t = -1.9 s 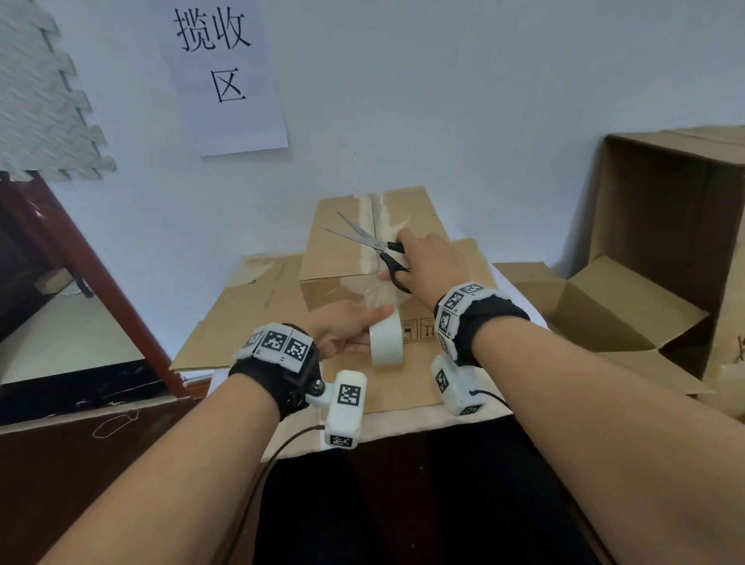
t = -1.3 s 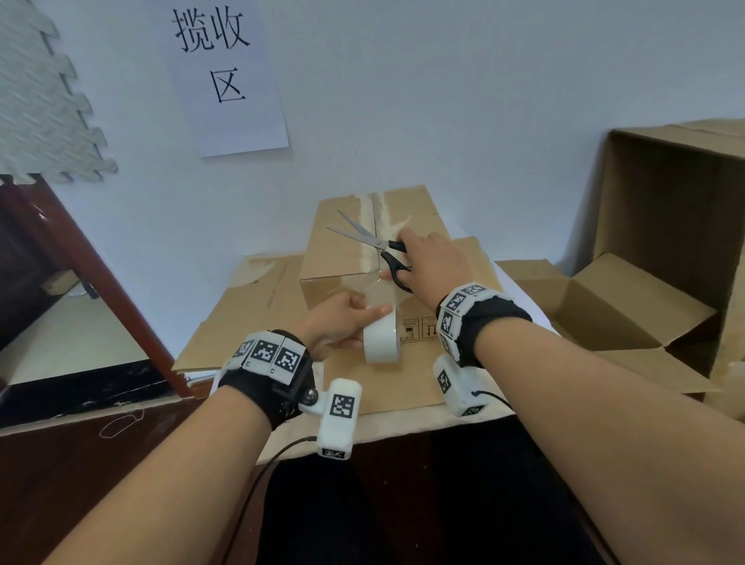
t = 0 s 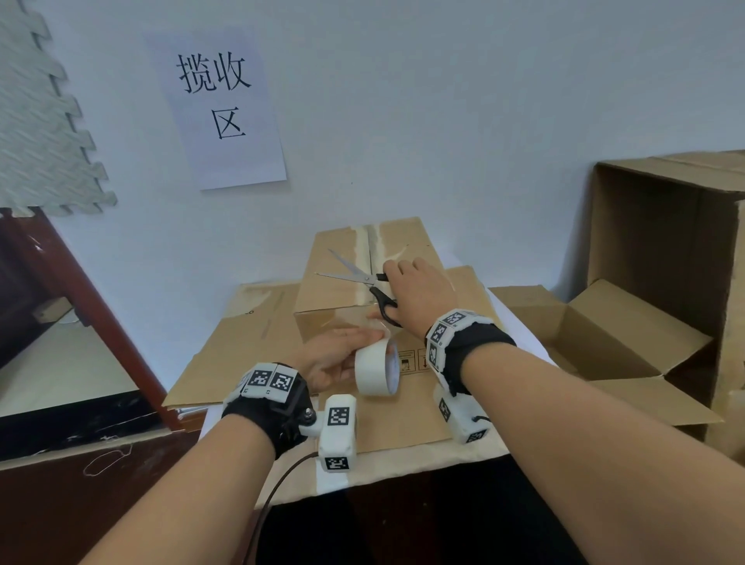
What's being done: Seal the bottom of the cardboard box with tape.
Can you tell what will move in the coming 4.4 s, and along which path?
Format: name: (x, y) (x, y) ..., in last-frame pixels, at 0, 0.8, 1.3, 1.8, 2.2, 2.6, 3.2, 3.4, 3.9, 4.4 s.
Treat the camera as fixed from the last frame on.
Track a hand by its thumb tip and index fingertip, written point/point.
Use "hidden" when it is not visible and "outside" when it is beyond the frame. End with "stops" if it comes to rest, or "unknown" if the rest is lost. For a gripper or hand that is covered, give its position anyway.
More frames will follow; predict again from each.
black-handled scissors: (369, 280) (373, 280) (393, 254) (426, 313) (446, 337) (438, 345) (430, 348) stops
roll of clear tape: (377, 368) (379, 366) (376, 367) (381, 371) (379, 375) stops
left hand: (383, 333)/(387, 340) (381, 332)/(386, 337) (383, 335)/(387, 339) (387, 342)/(391, 347) (387, 347)/(389, 353) (384, 347)/(388, 346) (385, 351)/(388, 352) (385, 353)/(390, 354) stops
right hand: (371, 305)/(393, 280) (384, 312)/(391, 279) (381, 280)/(400, 269) (416, 330)/(429, 339) (441, 355)/(458, 363) (431, 368)/(440, 360) (431, 368)/(442, 360) (431, 370)/(439, 361) (433, 372)/(442, 364) (430, 372)/(446, 358)

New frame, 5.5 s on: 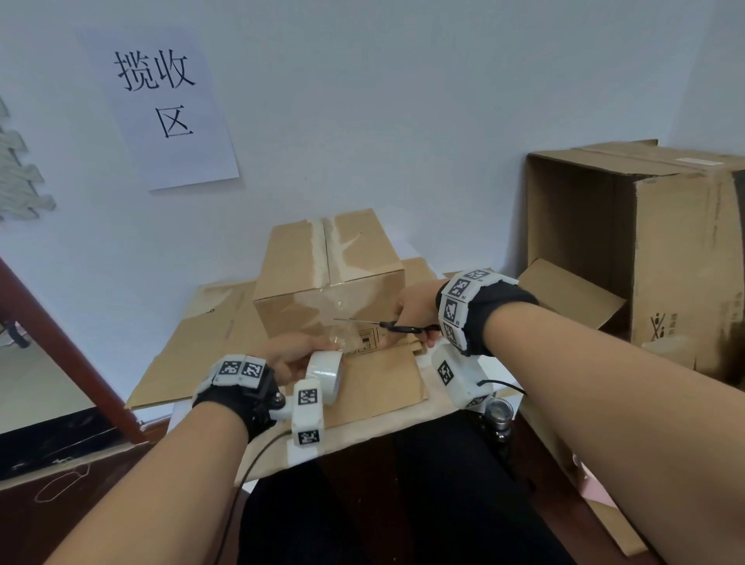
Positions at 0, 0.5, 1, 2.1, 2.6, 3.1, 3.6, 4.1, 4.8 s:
black-handled scissors: (385, 325) (450, 350) (489, 324) (496, 324) (498, 327) (497, 326) hidden hidden hidden
roll of clear tape: (325, 375) (361, 375) (417, 359) (460, 368) (465, 371) (464, 360) (457, 366) stops
left hand: (341, 351)/(338, 355) (363, 350)/(374, 347) (421, 343)/(434, 339) (485, 390)/(474, 373) (480, 387)/(482, 364) (470, 369)/(482, 350) (431, 288)/(440, 289) (296, 275)/(310, 268) (321, 272)/(334, 263)
right hand: (375, 346)/(404, 336) (441, 361)/(472, 358) (476, 326)/(498, 341) (501, 332)/(499, 338) (505, 337)/(500, 338) (499, 322)/(498, 327) (458, 285)/(445, 291) (358, 322)/(355, 328) (329, 297)/(321, 307)

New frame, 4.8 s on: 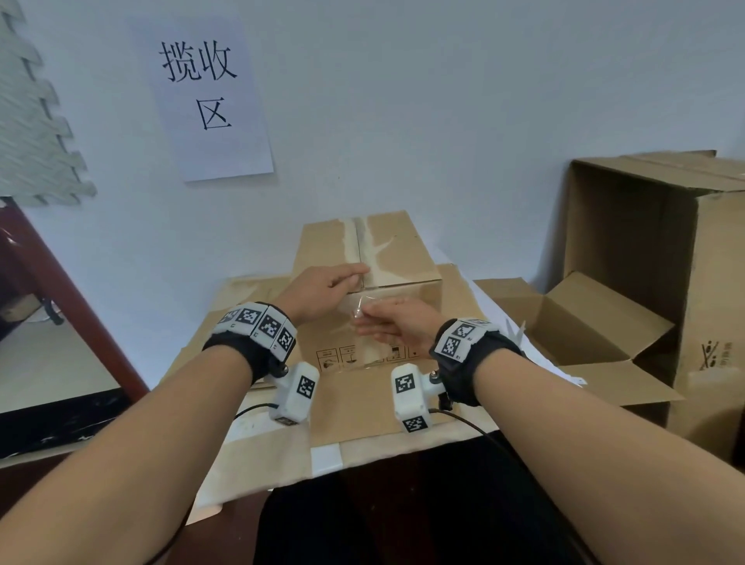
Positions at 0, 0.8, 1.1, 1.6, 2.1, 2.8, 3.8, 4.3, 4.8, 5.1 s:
small brown cardboard box: (367, 291) (367, 294) (367, 295) (366, 294) (366, 293) (362, 290) (361, 285) (362, 289) (299, 290) (309, 303)
left hand: (356, 277)/(369, 267) (360, 285)/(375, 278) (368, 298)/(375, 280) (364, 300)/(376, 275) (371, 315)/(374, 269) (353, 318)/(348, 267) (363, 302)/(381, 283) (325, 269)/(288, 247) (257, 292)/(231, 279) (278, 292)/(259, 277)
right hand: (363, 304)/(354, 313) (366, 319)/(358, 324) (366, 318)/(358, 323) (364, 317)/(358, 323) (392, 315)/(390, 324) (378, 319)/(358, 265) (398, 267)/(423, 241) (396, 271)/(439, 246) (336, 243)/(337, 220) (339, 281)/(356, 243)

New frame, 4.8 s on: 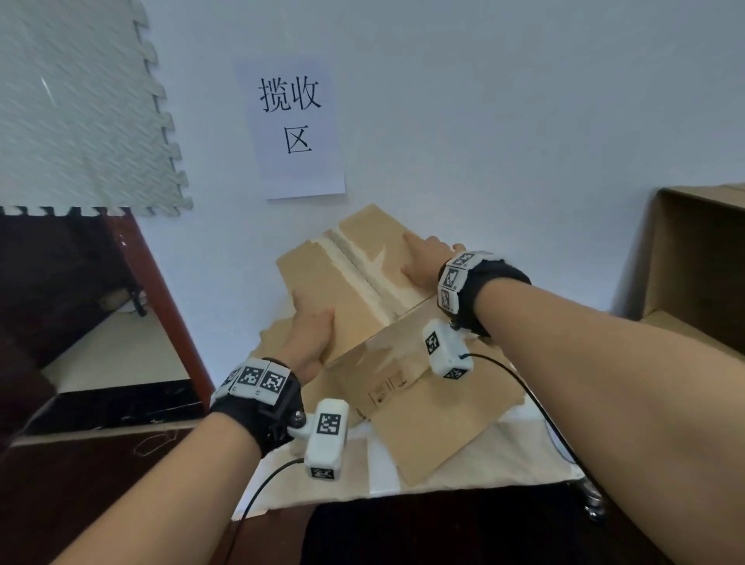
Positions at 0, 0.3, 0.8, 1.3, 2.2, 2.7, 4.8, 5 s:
small brown cardboard box: (367, 309) (375, 322) (374, 325) stops
left hand: (329, 307)/(305, 293) (347, 309)/(329, 293) (340, 290)/(313, 285) (304, 282)/(276, 287) (297, 289)/(289, 302) (296, 294)/(298, 299) (255, 364)/(253, 370) (262, 372)/(255, 376)
right hand: (405, 265)/(407, 243) (405, 302)/(423, 265) (422, 298)/(449, 290) (392, 305)/(430, 282) (416, 291)/(432, 282) (381, 291)/(406, 276) (390, 291)/(416, 275) (393, 291)/(418, 275)

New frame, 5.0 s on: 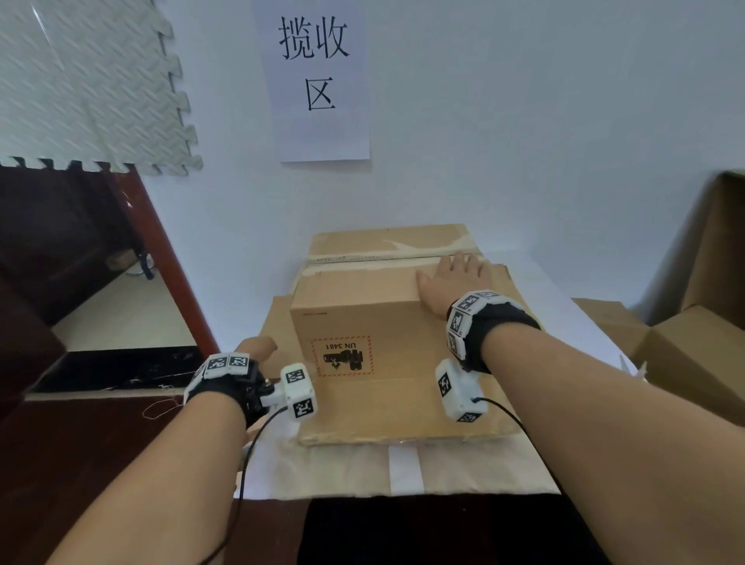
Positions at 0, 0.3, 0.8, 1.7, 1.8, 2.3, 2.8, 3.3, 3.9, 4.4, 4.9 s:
small brown cardboard box: (393, 305) (390, 306) (392, 304) (409, 178) (407, 130) (409, 249) (399, 293) (399, 292) (411, 296) (399, 302) (396, 300)
left hand: (276, 350)/(267, 353) (254, 354)/(251, 355) (304, 326)/(318, 352) (329, 122)/(313, 129) (364, 103)/(338, 85) (382, 297)/(407, 257) (372, 354)/(373, 342) (366, 360)/(381, 360) (323, 320)/(362, 317) (362, 317)/(359, 308) (328, 335)/(330, 292)
right hand: (424, 273)/(451, 256) (424, 273)/(450, 255) (431, 270)/(455, 254) (524, 220)/(514, 227) (537, 226)/(535, 224) (555, 280)/(558, 237) (415, 306)/(432, 265) (415, 335)/(443, 335) (460, 356)/(443, 353) (463, 308)/(446, 314) (438, 340)/(424, 320)

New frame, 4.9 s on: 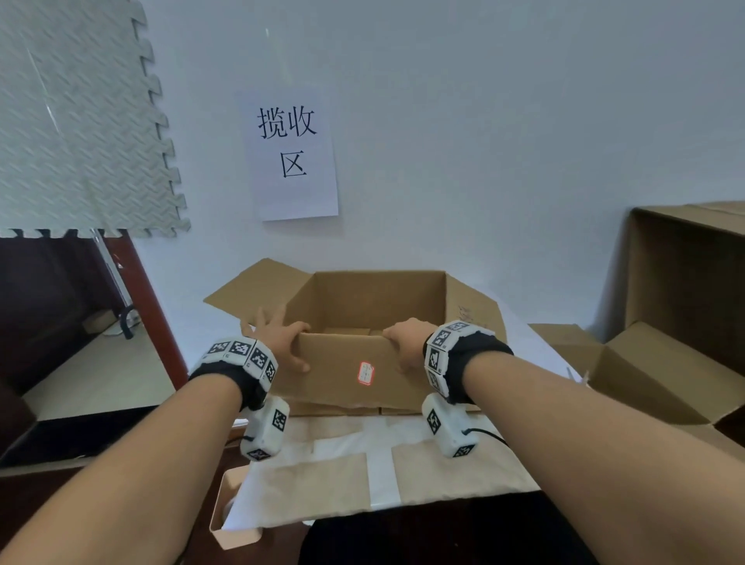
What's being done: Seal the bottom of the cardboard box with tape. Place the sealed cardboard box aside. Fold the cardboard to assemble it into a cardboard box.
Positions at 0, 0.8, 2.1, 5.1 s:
small brown cardboard box: (367, 332) (375, 288) (677, 313) (599, 346)
flattened cardboard box: (367, 409) (367, 409) (367, 409) (349, 329)
left hand: (308, 368)/(309, 330) (301, 325)/(288, 322) (488, 290)/(496, 288) (285, 371)/(286, 377)
right hand: (403, 363)/(391, 347) (416, 318)/(416, 319) (657, 342)/(637, 339) (401, 379)/(404, 379)

